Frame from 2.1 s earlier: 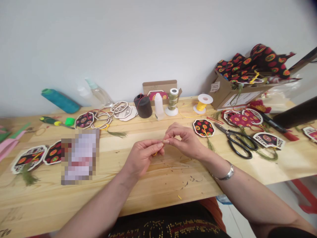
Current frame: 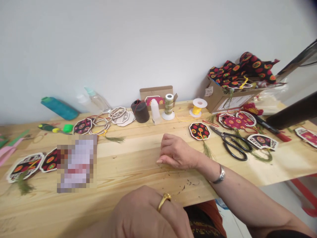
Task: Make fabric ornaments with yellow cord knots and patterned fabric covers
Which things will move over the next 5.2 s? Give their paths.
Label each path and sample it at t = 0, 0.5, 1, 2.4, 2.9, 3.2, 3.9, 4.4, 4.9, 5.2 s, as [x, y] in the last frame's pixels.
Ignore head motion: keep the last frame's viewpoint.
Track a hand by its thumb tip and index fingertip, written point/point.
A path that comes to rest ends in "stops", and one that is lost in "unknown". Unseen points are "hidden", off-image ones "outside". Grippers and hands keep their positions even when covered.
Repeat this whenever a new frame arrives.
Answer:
yellow knotted cord loop: [154, 150] [152, 149] [150, 147] [152, 156] [156, 153] [184, 119] [192, 120] [193, 119] [192, 116] [192, 116]
right hand: [156, 163]/[164, 163] [161, 138]/[160, 141] [164, 134]/[162, 137] [161, 151]/[166, 152] [165, 149]/[166, 150] [188, 124]/[187, 129] [194, 124]/[196, 124] [198, 120]/[200, 124] [203, 120]/[206, 123] [191, 118]/[188, 124]

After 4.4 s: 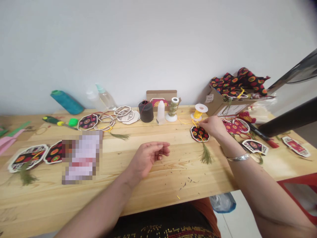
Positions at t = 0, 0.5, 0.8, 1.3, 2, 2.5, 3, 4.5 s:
plain octagonal wooden plate: [131, 118] [131, 118] [131, 118] [131, 118] [131, 118] [132, 115] [124, 107] [163, 147]
left hand: [164, 146]/[169, 145] [164, 146]/[168, 145] [164, 146]/[168, 145] [149, 133]/[153, 134] [138, 122]/[132, 113] [137, 123]/[137, 109] [133, 112]/[127, 97] [162, 144]/[165, 143]
right hand: [199, 124]/[200, 127] [204, 123]/[206, 127] [197, 119]/[194, 124] [158, 139]/[167, 151] [150, 165]/[149, 153] [150, 166]/[149, 153] [151, 165]/[148, 153] [169, 131]/[165, 126]

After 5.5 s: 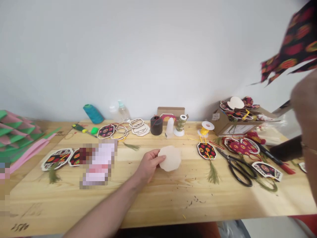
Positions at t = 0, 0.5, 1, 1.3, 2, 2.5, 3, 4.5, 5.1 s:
plain octagonal wooden plate: [169, 158] [153, 143] [144, 134] [167, 145] [150, 158] [175, 161] [169, 162] [157, 141] [159, 154]
black fabric with red and orange dots: [205, 151] [176, 180] [167, 171] [171, 184] [169, 176] [162, 170] [162, 182] [167, 191] [178, 179]
left hand: [168, 155]/[170, 153] [151, 143]/[148, 137] [147, 142]/[139, 132] [167, 160]/[162, 144] [151, 168]/[153, 153] [188, 171]/[179, 167] [179, 170]/[176, 173] [162, 144]/[160, 144] [165, 167]/[160, 159]

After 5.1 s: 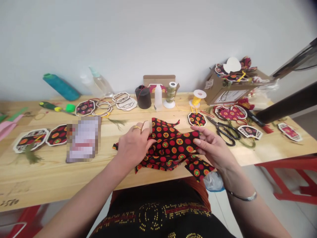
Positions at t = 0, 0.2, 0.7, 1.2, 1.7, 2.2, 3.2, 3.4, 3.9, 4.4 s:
plain octagonal wooden plate: [146, 127] [146, 127] [147, 127] [150, 128] [145, 124] [158, 134] [134, 131] [146, 134] [142, 132] [156, 136]
black fabric with red and orange dots: [166, 147] [165, 144] [163, 139] [161, 139] [161, 139] [151, 141] [158, 140] [162, 140] [161, 140] [151, 139]
left hand: [153, 138]/[148, 132] [146, 136]/[149, 129] [151, 135]/[152, 127] [154, 134]/[152, 133] [161, 137]/[151, 116] [172, 153]/[166, 128] [136, 147]/[143, 125] [145, 148]/[152, 126] [158, 151]/[149, 127] [166, 157]/[159, 133]
right hand: [193, 141]/[191, 128] [197, 140]/[195, 122] [191, 146]/[188, 138] [192, 155]/[189, 161] [179, 160]/[175, 162] [179, 149]/[179, 149] [197, 141]/[193, 144] [176, 154]/[173, 151] [173, 163]/[170, 166] [174, 151]/[174, 153]

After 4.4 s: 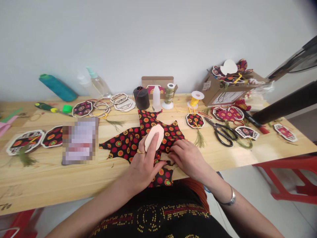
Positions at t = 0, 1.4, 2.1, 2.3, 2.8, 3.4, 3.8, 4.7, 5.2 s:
plain octagonal wooden plate: [154, 138] [174, 121] [173, 120] [174, 120] [146, 121] [141, 121] [147, 114] [163, 160] [158, 157]
black fabric with red and orange dots: [149, 140] [149, 138] [149, 140] [149, 137] [147, 142] [145, 142] [145, 141] [139, 140] [138, 141]
left hand: [164, 158]/[157, 134] [159, 157]/[161, 150] [153, 170]/[153, 178] [158, 160]/[159, 153] [151, 160]/[157, 158] [158, 158]/[160, 156] [156, 156]/[158, 150] [159, 145]/[163, 134] [156, 139]/[160, 133]
right hand: [172, 152]/[172, 154] [175, 123]/[174, 124] [176, 123]/[175, 123] [176, 123]/[175, 124] [153, 120]/[150, 123] [146, 120]/[146, 123] [155, 111]/[155, 116] [170, 152]/[172, 158] [168, 151]/[170, 156]

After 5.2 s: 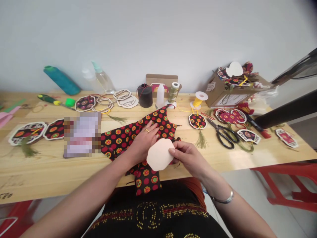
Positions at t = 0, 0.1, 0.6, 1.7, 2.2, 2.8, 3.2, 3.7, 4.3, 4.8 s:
plain octagonal wooden plate: [160, 155] [169, 155] [197, 129] [174, 128] stops
black fabric with red and orange dots: [140, 138] [139, 138] [141, 134] [145, 130] [146, 133] [144, 137] [144, 137] [141, 129] [140, 134] [138, 130]
black-handled scissors: [222, 132] [222, 132] [222, 132] [220, 130] [223, 132] [177, 159] [168, 160] [221, 149] [222, 150] [193, 155]
small patterned fabric scrap: hidden hidden hidden hidden hidden hidden hidden [161, 152] [163, 135] [165, 123]
left hand: [158, 137]/[162, 132] [157, 136]/[160, 129] [155, 132]/[157, 124] [142, 130]/[142, 133] [141, 124]/[140, 122] [147, 121]/[147, 116] [151, 129]/[150, 120] [164, 150]/[172, 149] [191, 142]/[192, 143] [170, 132]/[169, 129]
right hand: [171, 149]/[172, 154] [176, 150]/[178, 155] [205, 127]/[204, 132] [222, 133]/[222, 129] [236, 137]/[233, 135] [171, 183]/[175, 155] [163, 166]/[173, 161] [203, 153]/[210, 149] [209, 151]/[215, 146] [188, 163]/[195, 150]

